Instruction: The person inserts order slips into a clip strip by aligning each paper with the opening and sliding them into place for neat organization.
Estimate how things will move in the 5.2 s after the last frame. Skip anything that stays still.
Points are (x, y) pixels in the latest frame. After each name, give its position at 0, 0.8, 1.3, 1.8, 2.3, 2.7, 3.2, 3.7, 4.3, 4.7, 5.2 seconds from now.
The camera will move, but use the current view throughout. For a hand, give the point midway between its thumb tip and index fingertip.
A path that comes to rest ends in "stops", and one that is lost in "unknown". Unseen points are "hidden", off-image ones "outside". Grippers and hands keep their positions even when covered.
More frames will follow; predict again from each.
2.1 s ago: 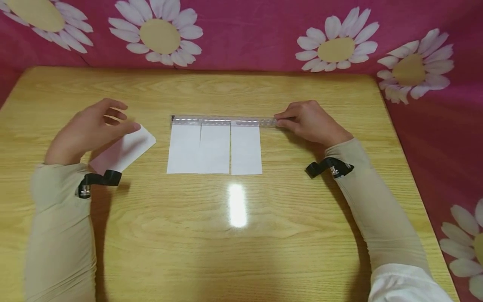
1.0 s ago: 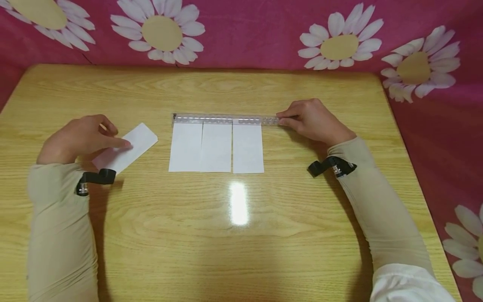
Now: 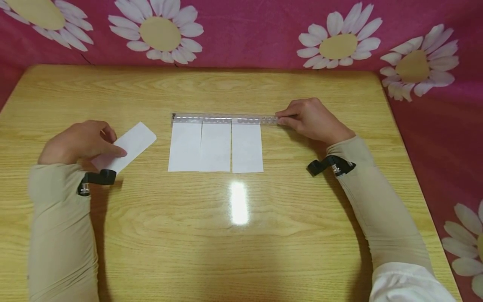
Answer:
white paper order slip: (124, 148) (125, 147) (124, 142) (130, 133) (131, 129) (133, 121) (143, 115) (155, 116) (175, 125) (188, 133) (200, 140)
left hand: (127, 150) (130, 148) (131, 142) (140, 132) (139, 130) (141, 124) (151, 116) (163, 115) (184, 124) (195, 130) (206, 136)

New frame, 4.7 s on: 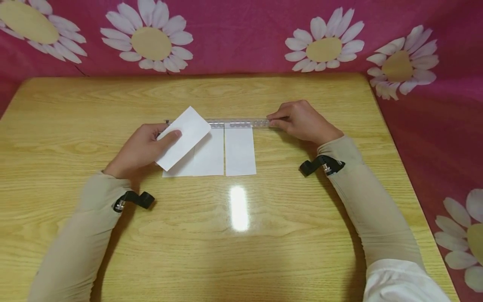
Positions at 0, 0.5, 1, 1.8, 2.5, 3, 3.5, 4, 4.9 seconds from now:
white paper order slip: (180, 138) (193, 145) (204, 150) (218, 153) (231, 155) (238, 156) (247, 159) (254, 156) (262, 153)
left hand: (188, 135) (199, 141) (207, 148) (222, 150) (229, 154) (232, 155) (241, 156) (249, 156) (258, 155)

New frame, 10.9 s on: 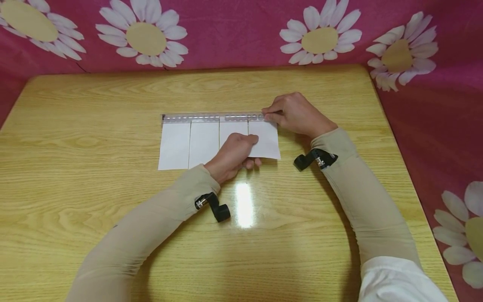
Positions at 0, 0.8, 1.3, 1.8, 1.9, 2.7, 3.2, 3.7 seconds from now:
left hand: (263, 144) (264, 141) (263, 141) (265, 142) (265, 142) (265, 146) (256, 152) (240, 149)

